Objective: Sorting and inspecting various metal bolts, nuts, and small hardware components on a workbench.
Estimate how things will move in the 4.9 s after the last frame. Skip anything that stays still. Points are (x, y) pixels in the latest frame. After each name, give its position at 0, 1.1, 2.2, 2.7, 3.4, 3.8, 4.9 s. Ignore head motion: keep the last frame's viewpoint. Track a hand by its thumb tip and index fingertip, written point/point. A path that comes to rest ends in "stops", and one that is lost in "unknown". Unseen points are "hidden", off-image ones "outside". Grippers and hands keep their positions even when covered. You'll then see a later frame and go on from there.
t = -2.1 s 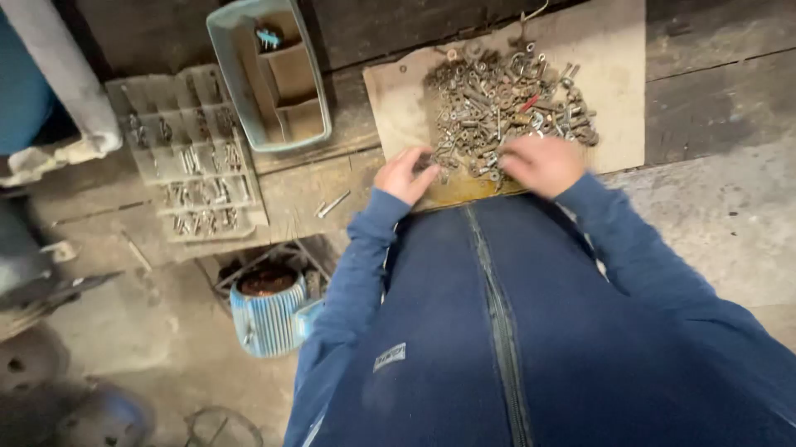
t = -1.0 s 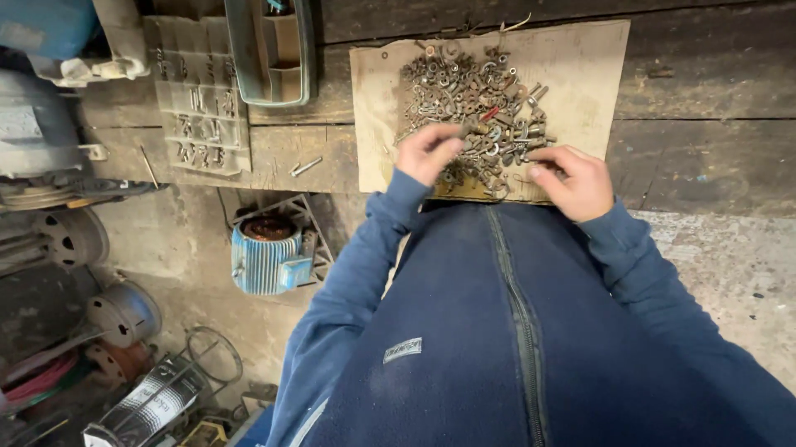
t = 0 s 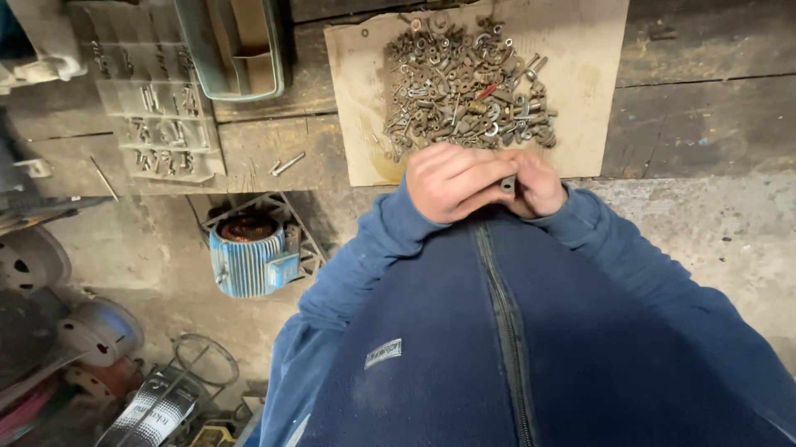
gray metal sleeve: (509, 185) hidden hidden hidden (546, 156) (480, 182) hidden
left hand: (509, 193)/(513, 164) (523, 203)/(533, 160) (409, 189)/(413, 188) (412, 191)/(422, 175) (473, 196)/(481, 169) (470, 194)/(471, 173) (406, 197)/(404, 167)
right hand: (526, 159)/(501, 178) (747, 93)/(754, 121) unknown

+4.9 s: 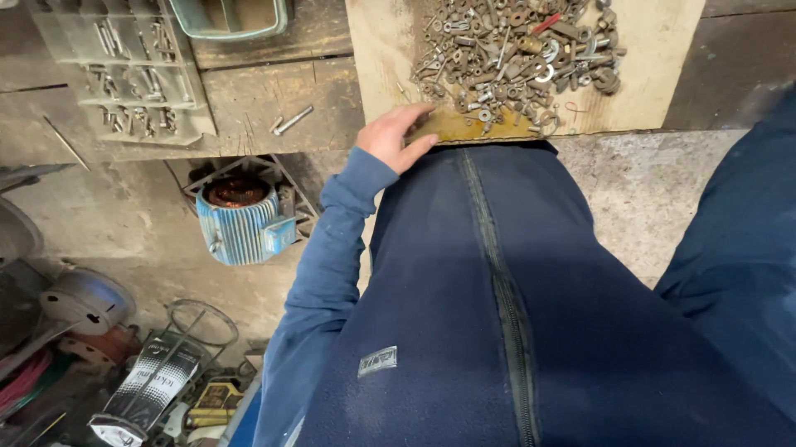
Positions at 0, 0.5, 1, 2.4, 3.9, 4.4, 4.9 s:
brass valve with red handle: (532, 42) (532, 42) (511, 53) (469, 134) (473, 142) (466, 139) (461, 136)
left hand: (435, 144)/(432, 108) (444, 152)/(450, 126) (445, 143)/(452, 106) (463, 148)/(460, 114) (468, 156)/(465, 122) (464, 152)/(457, 124) (459, 147)/(451, 119)

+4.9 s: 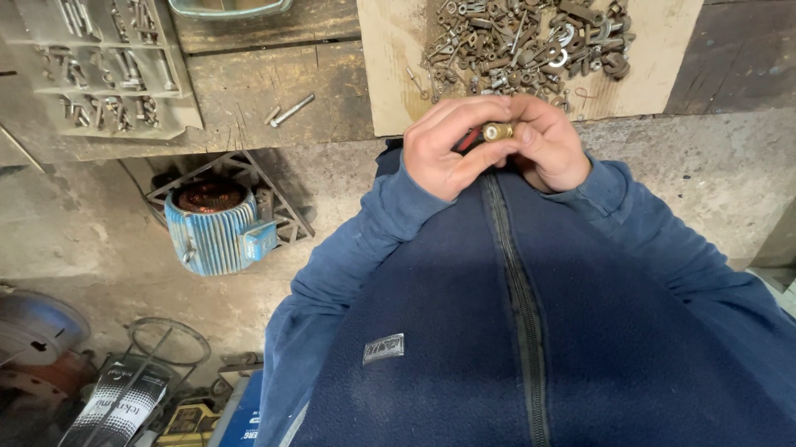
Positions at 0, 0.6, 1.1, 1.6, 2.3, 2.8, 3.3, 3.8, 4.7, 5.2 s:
brass valve with red handle: (495, 132) (496, 129) (484, 123) (465, 131) (487, 138) (486, 140) (484, 138) (490, 146) (508, 173) (503, 178)
small brass nut: hidden hidden hidden hidden (641, 13) (641, 38) stops
left hand: (518, 143)/(511, 113) (510, 139)/(499, 110) (503, 139)/(491, 103) (440, 130)/(480, 118) (507, 153)/(504, 127) (500, 139)/(506, 124) (503, 148)/(491, 118) (505, 155)/(496, 114) (509, 202)/(511, 149) (498, 143)/(492, 157)
right hand: (526, 124)/(502, 116) (528, 126)/(506, 123) (524, 114)/(504, 115) (491, 135)/(480, 123) (637, 23)/outside (532, 119)/(523, 102) (508, 149)/(508, 131) (495, 176)/(501, 123) (492, 186)/(501, 153) (491, 198)/(494, 159)

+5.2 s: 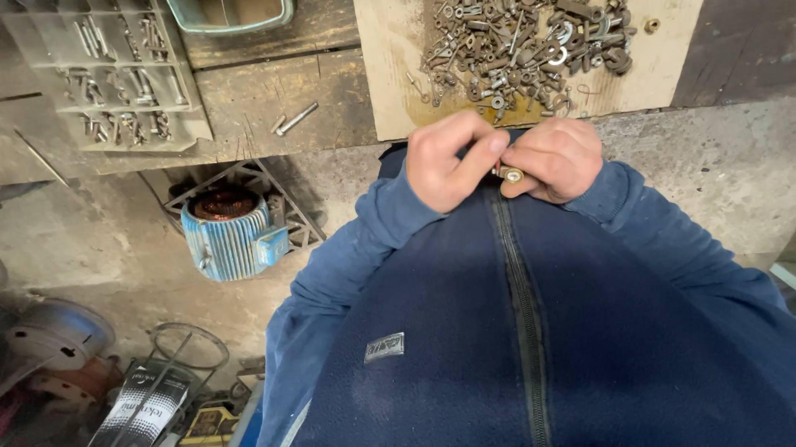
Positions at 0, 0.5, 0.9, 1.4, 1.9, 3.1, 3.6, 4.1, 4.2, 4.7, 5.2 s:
brass valve with red handle: (510, 174) (517, 151) (515, 143) (516, 148) (517, 171) (513, 156) (517, 155) (518, 164) (517, 164) (502, 146) (478, 151)
left hand: (504, 138)/(498, 153) (497, 117)/(504, 137) (499, 125)/(506, 126) (508, 154)/(513, 131) (500, 187)/(519, 160) (493, 157)/(509, 133) (504, 168)/(511, 149) (508, 183)/(514, 158) (507, 181)/(514, 158) (494, 151)/(497, 137) (484, 168)/(489, 137)
right hand: (498, 194)/(500, 155) (516, 176)/(507, 137) (514, 162)/(505, 137) (508, 169)/(510, 136) (503, 187)/(514, 145) (504, 178)/(512, 139) (509, 178)/(506, 142) (510, 178)/(507, 140) (508, 179)/(507, 141) (483, 171)/(497, 147) (483, 157)/(496, 148)

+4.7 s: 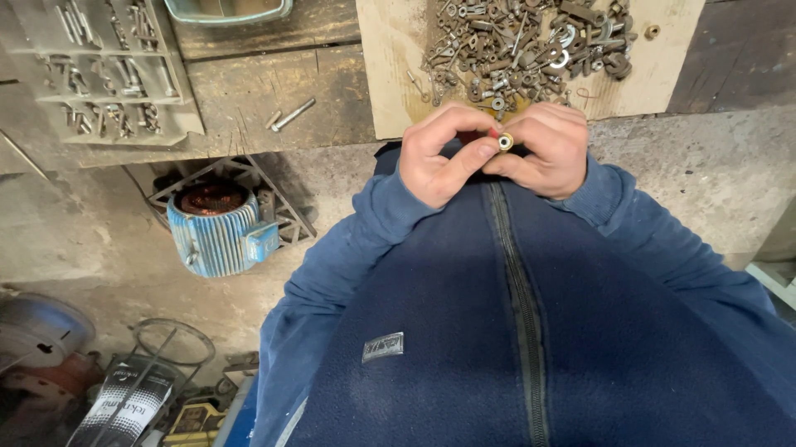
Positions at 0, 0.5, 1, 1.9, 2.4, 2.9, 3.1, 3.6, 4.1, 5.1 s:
brass valve with red handle: (504, 142) (479, 146) (454, 154) (468, 145) (473, 159) (470, 163) (469, 164) (466, 165) (470, 162) (471, 176)
thin metal pin: (517, 38) (517, 38) (517, 38) (517, 38) hidden hidden hidden (505, 182) (465, 175) (471, 179)
left hand: (497, 146)/(500, 132) (484, 164)/(491, 132) (456, 177)/(457, 131) (485, 161)/(484, 124) (489, 179)/(459, 170) (484, 186)/(467, 168) (485, 186)/(478, 157) (480, 186)/(472, 152) (482, 182)/(465, 155) (482, 192)/(473, 168)
right hand: (484, 167)/(498, 142) (483, 153)/(497, 143) (465, 160)/(461, 154) (484, 145)/(478, 154) (536, 11)/(559, 3) (545, 5)/outside (550, 9)/(568, 4) (526, 202)/(519, 173) (503, 173)/(490, 165) (512, 171)/(500, 166)

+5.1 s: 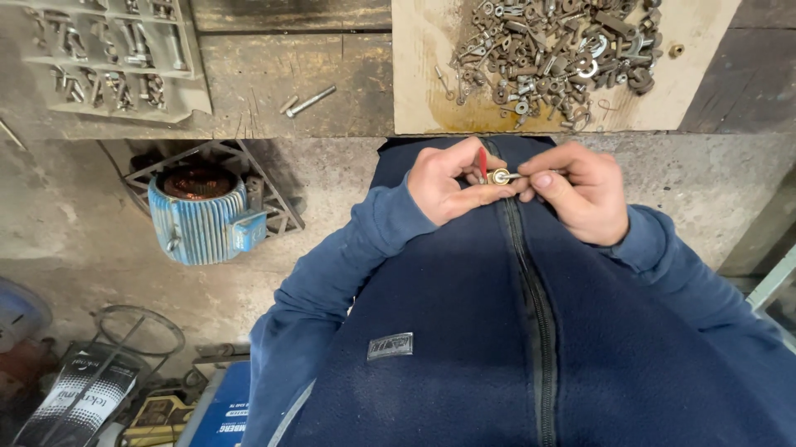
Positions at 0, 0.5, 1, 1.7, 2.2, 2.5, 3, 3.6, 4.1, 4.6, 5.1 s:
brass valve with red handle: (496, 176) (502, 197) (506, 198) (500, 190) (509, 229) (511, 232) (510, 236) (512, 243) (514, 246) (517, 251) (516, 253)
thin metal pin: (514, 176) (523, 194) (522, 197) (517, 173) (551, 150) (535, 164) (577, 228) (528, 231) (529, 236) (530, 239) (528, 242)
left hand: (507, 193)/(498, 169) (511, 222)/(497, 203) (515, 216)/(485, 204) (507, 200)/(475, 198) (513, 247)/(523, 215) (516, 251)/(529, 219) (505, 266)/(514, 241) (505, 269)/(497, 250) (506, 273)/(492, 254) stops
right hand: (536, 175)/(523, 169) (546, 198)/(542, 192) (540, 202)/(538, 196) (541, 205)/(520, 178) (569, 169)/(565, 154) (547, 181)/(544, 169) (597, 229)/(595, 212) (534, 216)/(541, 216) (529, 220)/(539, 220) (524, 232)/(533, 227) (521, 232)/(530, 225)

